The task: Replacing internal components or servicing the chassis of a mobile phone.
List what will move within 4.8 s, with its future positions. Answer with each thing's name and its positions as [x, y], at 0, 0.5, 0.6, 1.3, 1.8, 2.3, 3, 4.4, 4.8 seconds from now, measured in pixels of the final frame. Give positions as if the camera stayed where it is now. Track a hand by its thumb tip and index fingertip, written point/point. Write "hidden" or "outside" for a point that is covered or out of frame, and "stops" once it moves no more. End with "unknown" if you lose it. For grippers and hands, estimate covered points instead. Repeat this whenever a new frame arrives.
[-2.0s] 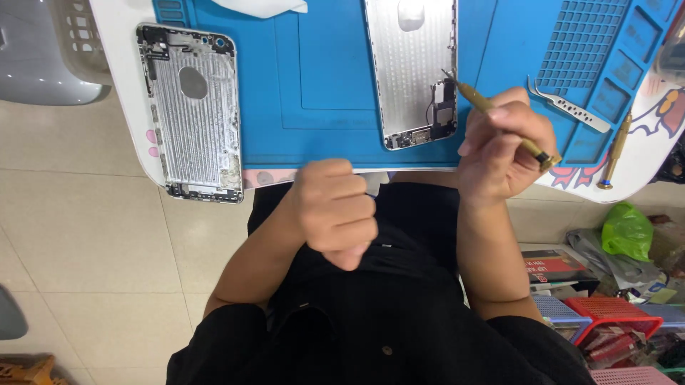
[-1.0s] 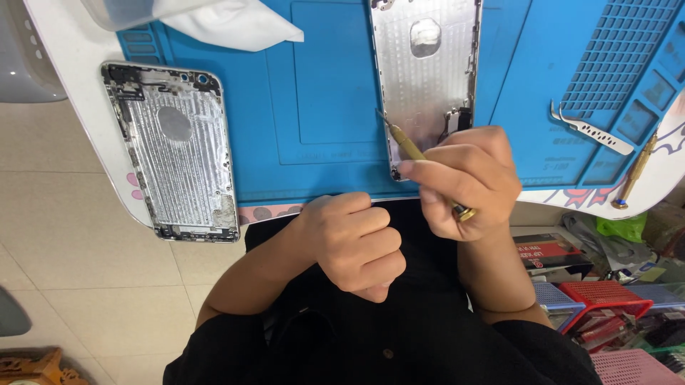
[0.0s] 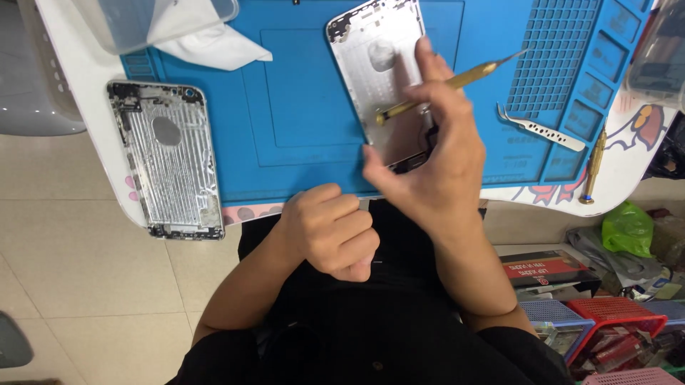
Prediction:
gold precision screwdriver with black collar: [449, 86] [541, 160] [524, 175] [484, 255] [523, 275] [430, 317] [421, 355] [434, 263] [430, 233]
silver phone housing with black speaker and cable: [392, 82] [462, 138] [437, 156] [366, 192] [371, 201] [369, 249] [352, 286] [391, 228] [391, 191]
worn silver phone housing with ribbed interior: [169, 159] [169, 159] [169, 159] [169, 159] [169, 159] [169, 159] [169, 159] [169, 159] [152, 174]
left hand: [366, 246]/[342, 242] [372, 232]/[364, 224] [380, 228]/[375, 192] [287, 188]/[386, 150] [301, 238]/[424, 186] [292, 310]/[420, 215] [256, 350]/[399, 252] [268, 219]/[174, 188] [190, 215]/[55, 180]
right hand: [366, 147]/[418, 97] [431, 199]/[514, 171] [411, 219]/[490, 189] [404, 317]/[466, 246] [505, 317]/[491, 273] [437, 318]/[445, 310] [423, 367]/[421, 362] [417, 271]/[409, 243] [412, 246]/[407, 212]

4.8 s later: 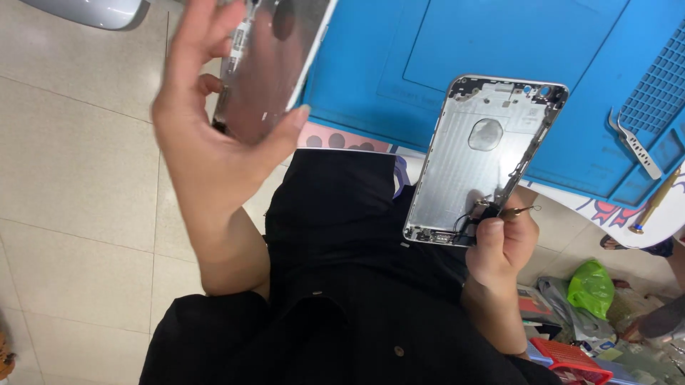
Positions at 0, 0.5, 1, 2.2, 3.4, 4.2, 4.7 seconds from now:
gold precision screwdriver with black collar: [512, 214] [506, 208] [495, 224] [557, 198] outside outside [654, 53]
silver phone housing with black speaker and cable: [476, 165] [469, 149] [455, 181] [564, 85] [511, 60] [498, 76] [516, 62]
worn silver phone housing with ribbed interior: [270, 59] [322, 88] [329, 64] stops
white phone display assembly with metal backing: hidden hidden hidden hidden outside outside [678, 27]
left hand: [299, 115]/[208, 7] [349, 133]/[317, 68] [434, 229]/[452, 146] [576, 110]/[583, 58] [529, 98]/[555, 46] [516, 116]/[547, 66] [537, 96]/[572, 51]
right hand: [493, 221]/[484, 191] [493, 216]/[485, 179] [483, 234]/[460, 201] [543, 206]/[560, 164] [651, 8]/outside outside [622, 68]/[640, 59]

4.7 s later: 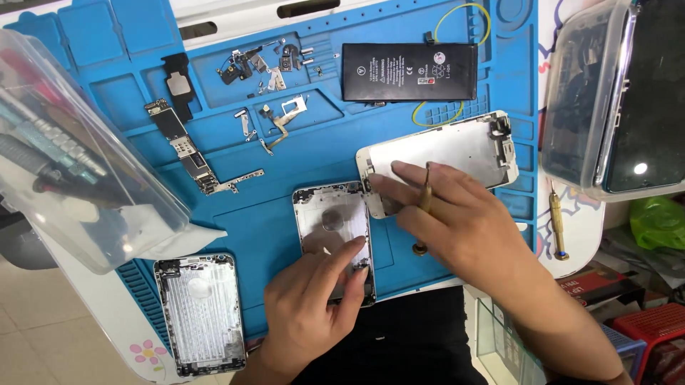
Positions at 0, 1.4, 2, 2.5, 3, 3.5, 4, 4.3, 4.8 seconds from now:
gold precision screwdriver with black collar: [425, 205] [408, 109] [374, 114] [399, 81] [447, 211] [415, 254] [404, 263] [404, 265] [421, 259]
left hand: [361, 269]/[359, 238] [372, 271]/[365, 234] [370, 270]/[361, 236] [365, 266]/[358, 240] [339, 294]/[324, 292] [352, 316]/[328, 311] [343, 311]/[329, 308] [340, 307]/[328, 306] [344, 306]/[335, 316]
right hand: [409, 226]/[413, 221] [377, 111]/[366, 87] [332, 130]/[329, 81] [379, 92]/[368, 80] [469, 205]/[425, 204] [396, 260]/[401, 243] [380, 267]/[385, 255] [379, 270]/[383, 257] [405, 263]/[401, 253]

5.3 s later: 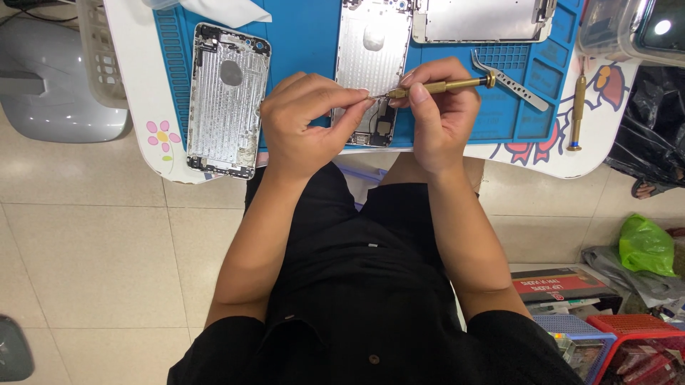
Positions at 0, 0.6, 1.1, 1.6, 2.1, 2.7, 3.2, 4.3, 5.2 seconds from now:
gold precision screwdriver with black collar: [437, 87] [437, 86] [447, 103] [417, 136] [418, 127] [423, 120] [426, 124] [420, 125] [409, 133]
left hand: [367, 97]/[362, 95] [369, 99]/[362, 93] [326, 118]/[344, 103] [331, 121]/[346, 97] [350, 125]/[354, 118] [352, 126]/[351, 122] [353, 128]/[351, 122] [362, 142]/[351, 114] [349, 144]/[352, 101]
right hand: [415, 86]/[415, 82] [416, 84]/[416, 79] [433, 97]/[428, 95] [387, 128]/[392, 126] [392, 124]/[395, 122] [396, 120]/[398, 119] [397, 124]/[399, 121] [394, 124]/[397, 118] [377, 126]/[385, 123]

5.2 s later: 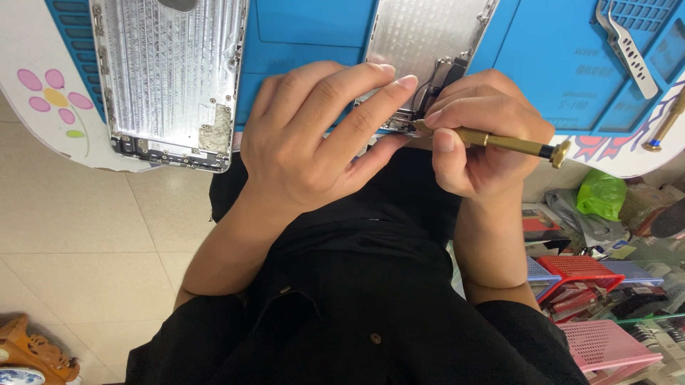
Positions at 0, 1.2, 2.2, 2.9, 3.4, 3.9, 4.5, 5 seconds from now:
gold precision screwdriver with black collar: [485, 139] [457, 156] [489, 129] [499, 127] [495, 130] [496, 126] stops
left hand: [381, 134]/[408, 78] [388, 145]/[387, 100] [399, 138]/[389, 118] [403, 117]/[396, 115] [409, 122]/[397, 118] [413, 127]/[398, 118] [413, 127]/[401, 116] [415, 136]/[404, 110]
right hand: [435, 119]/[445, 113] [411, 145]/[415, 137] [450, 119]/[454, 110] [457, 122]/[461, 111] [457, 118]/[463, 113] stops

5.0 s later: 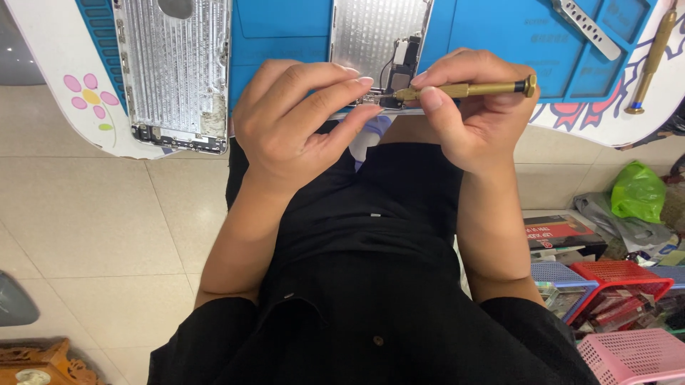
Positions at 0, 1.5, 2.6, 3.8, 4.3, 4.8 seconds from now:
gold precision screwdriver with black collar: [458, 90] [462, 89] [467, 86] [448, 100] [448, 105] [406, 102]
left hand: [382, 106]/[365, 80] [379, 106]/[364, 82] [361, 98]/[356, 80] [331, 70]/[349, 51] [326, 73]/[348, 49] [318, 79]/[335, 58]
right hand: [421, 87]/[427, 84] [425, 85]/[431, 80] [430, 84]/[436, 78] [394, 86]/[408, 80] [389, 89]/[402, 87] [361, 101]/[371, 96]

